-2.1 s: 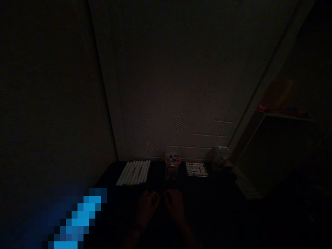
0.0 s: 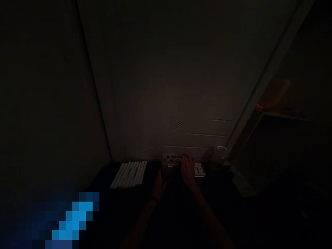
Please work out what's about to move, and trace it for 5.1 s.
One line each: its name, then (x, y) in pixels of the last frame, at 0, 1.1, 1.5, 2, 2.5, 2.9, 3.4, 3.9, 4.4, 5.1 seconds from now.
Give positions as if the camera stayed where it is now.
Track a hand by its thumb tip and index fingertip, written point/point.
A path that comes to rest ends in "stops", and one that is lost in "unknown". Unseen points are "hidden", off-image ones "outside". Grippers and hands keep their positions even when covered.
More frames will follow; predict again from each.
left hand: (169, 179)/(163, 166) (155, 192)/(156, 182) (154, 199)/(154, 188) stops
right hand: (184, 159)/(179, 157) (167, 193)/(164, 191) (168, 196)/(164, 194) (177, 190)/(173, 188) (179, 192)/(176, 188) (180, 193)/(177, 188) (180, 192)/(177, 189) (179, 192)/(178, 186) (178, 193)/(175, 191) (178, 193)/(175, 191)

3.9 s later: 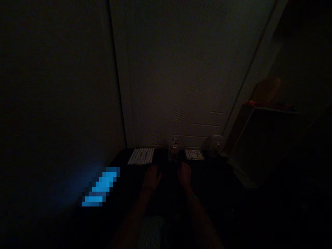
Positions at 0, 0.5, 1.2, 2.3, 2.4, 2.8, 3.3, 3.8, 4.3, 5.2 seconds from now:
white marker pen: (153, 156) (153, 156) (153, 156) (156, 155) (157, 156) (157, 157) (158, 160) (164, 168) (172, 165) (169, 167)
left hand: (160, 173)/(159, 166) (160, 173)/(159, 167) (160, 173)/(160, 167) (155, 165)/(159, 161) (156, 165)/(159, 162) (160, 164)/(157, 158) (155, 162)/(155, 161) (156, 164)/(158, 171) (164, 166)/(164, 169) (164, 167)/(162, 169)

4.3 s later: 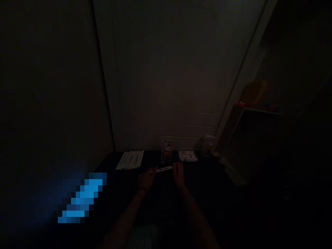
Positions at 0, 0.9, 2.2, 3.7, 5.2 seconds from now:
left hand: (157, 170)/(156, 173) (156, 171)/(154, 174) (155, 171)/(154, 172) (151, 171)/(153, 173) (146, 168)/(153, 170)

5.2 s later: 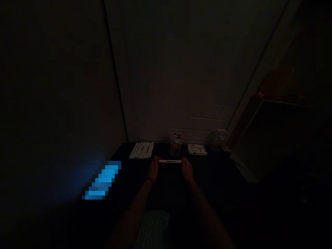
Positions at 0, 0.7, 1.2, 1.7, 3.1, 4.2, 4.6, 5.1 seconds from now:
left hand: (157, 158)/(163, 160) (164, 162)/(164, 163) (160, 160)/(162, 160) stops

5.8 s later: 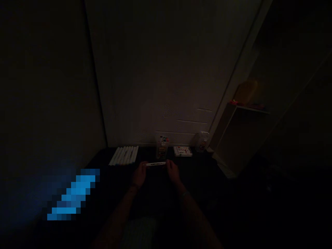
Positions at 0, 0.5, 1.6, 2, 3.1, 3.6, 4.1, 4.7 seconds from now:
left hand: (146, 165)/(148, 163) (145, 164)/(149, 163) (145, 164)/(148, 161) (147, 165)/(147, 161) (145, 164)/(142, 159) (146, 165)/(141, 160) (143, 164)/(141, 160) (145, 164)/(144, 160)

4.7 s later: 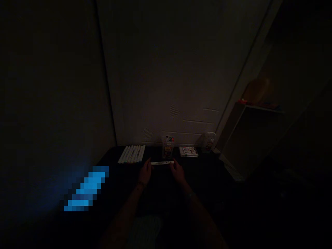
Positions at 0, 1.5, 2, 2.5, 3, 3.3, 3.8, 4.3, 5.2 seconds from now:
left hand: (151, 163)/(151, 159) (153, 164)/(150, 158) (150, 164)/(149, 159) (153, 164)/(154, 164) (152, 162)/(152, 170) (152, 163)/(152, 172) unknown
right hand: (172, 163)/(172, 158) (171, 164)/(172, 159) (174, 163)/(172, 159) (173, 163)/(171, 166) (176, 161)/(172, 169) (174, 162)/(171, 163) (176, 162)/(174, 165) (175, 162)/(172, 163) (175, 162)/(173, 157)

